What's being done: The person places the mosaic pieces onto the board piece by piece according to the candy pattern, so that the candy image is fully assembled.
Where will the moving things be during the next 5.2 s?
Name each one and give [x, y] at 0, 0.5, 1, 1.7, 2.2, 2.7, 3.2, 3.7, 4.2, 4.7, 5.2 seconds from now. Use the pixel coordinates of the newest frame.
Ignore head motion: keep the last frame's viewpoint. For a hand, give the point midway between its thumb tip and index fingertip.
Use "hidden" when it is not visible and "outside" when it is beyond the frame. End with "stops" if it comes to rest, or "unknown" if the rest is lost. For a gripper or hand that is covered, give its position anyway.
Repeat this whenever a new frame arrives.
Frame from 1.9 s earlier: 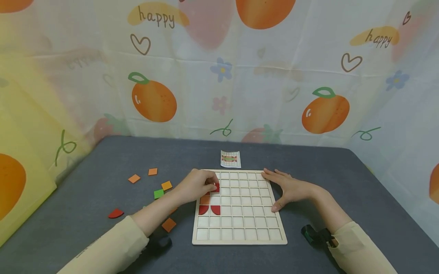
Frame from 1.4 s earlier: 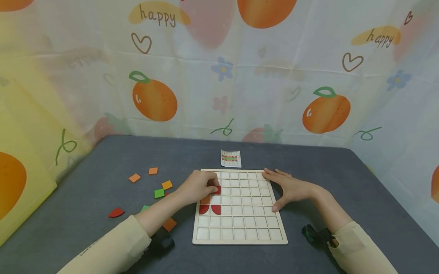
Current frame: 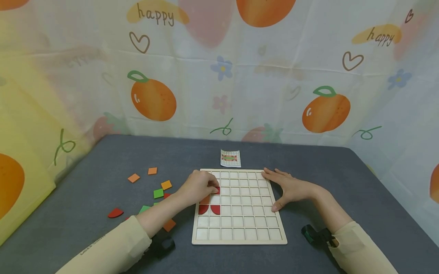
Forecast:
light green square mosaic tile: [158, 193] [158, 193] [158, 193] [158, 193] [158, 194] [156, 193] [158, 193] [179, 181] [203, 190] [214, 199] [215, 200]
left hand: [215, 189] [215, 187] [192, 172] [156, 195] [156, 196] [154, 196] [156, 192] [177, 179] [199, 188] [210, 196] [212, 196]

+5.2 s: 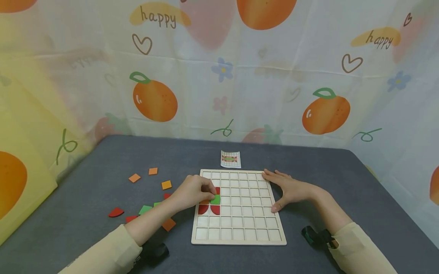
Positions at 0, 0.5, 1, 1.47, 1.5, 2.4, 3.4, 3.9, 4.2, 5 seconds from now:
light green square mosaic tile: [156, 204] [156, 204] [156, 204] [156, 204] [156, 204] [156, 204] [158, 202] [168, 192] [177, 188] [213, 195]
left hand: [212, 196] [212, 197] [204, 189] [184, 189] [182, 190] [156, 207] [157, 202] [164, 194] [175, 189] [211, 192]

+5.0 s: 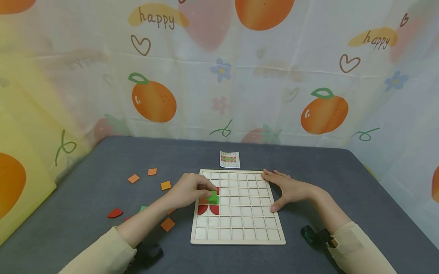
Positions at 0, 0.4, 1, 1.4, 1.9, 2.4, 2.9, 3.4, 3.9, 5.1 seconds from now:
light green square mosaic tile: [213, 196] [224, 198] stops
left hand: [211, 192] [222, 194] [223, 197] [222, 198] [209, 187] [190, 190] [188, 193] [188, 195] [187, 195] [198, 190]

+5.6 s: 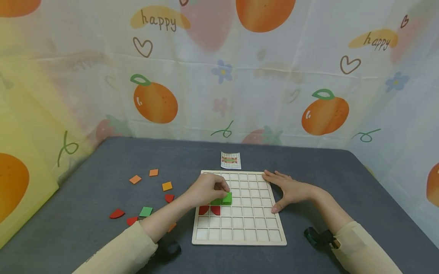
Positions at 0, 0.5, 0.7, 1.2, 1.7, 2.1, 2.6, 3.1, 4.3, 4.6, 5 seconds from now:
light green square mosaic tile: [227, 197] [237, 200] stops
left hand: [224, 193] [233, 197] [233, 198] [234, 200] [230, 193] [209, 186] [170, 194] [147, 207] stops

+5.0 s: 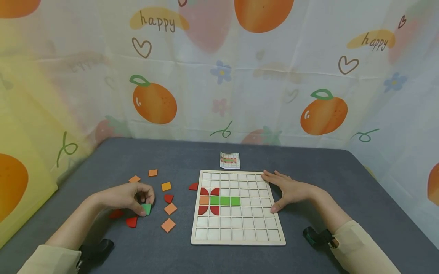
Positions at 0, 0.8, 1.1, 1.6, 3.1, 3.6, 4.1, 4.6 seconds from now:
darker green square mosaic tile: [146, 209] [182, 198] [206, 201] [234, 204] [247, 202] stops
left hand: [145, 209] [181, 196] [204, 198] [231, 201] [243, 197] [223, 180] [188, 174] [170, 184]

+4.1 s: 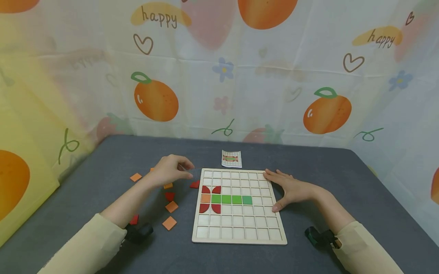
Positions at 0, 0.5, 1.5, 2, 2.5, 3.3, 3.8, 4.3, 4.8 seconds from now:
yellow-orange square mosaic tile: [168, 186] [168, 185] [169, 183] [169, 184] [184, 180] [221, 199] [227, 208] stops
left hand: [190, 172] [172, 182] [166, 184] [167, 184] [181, 179] [217, 196] [224, 205] stops

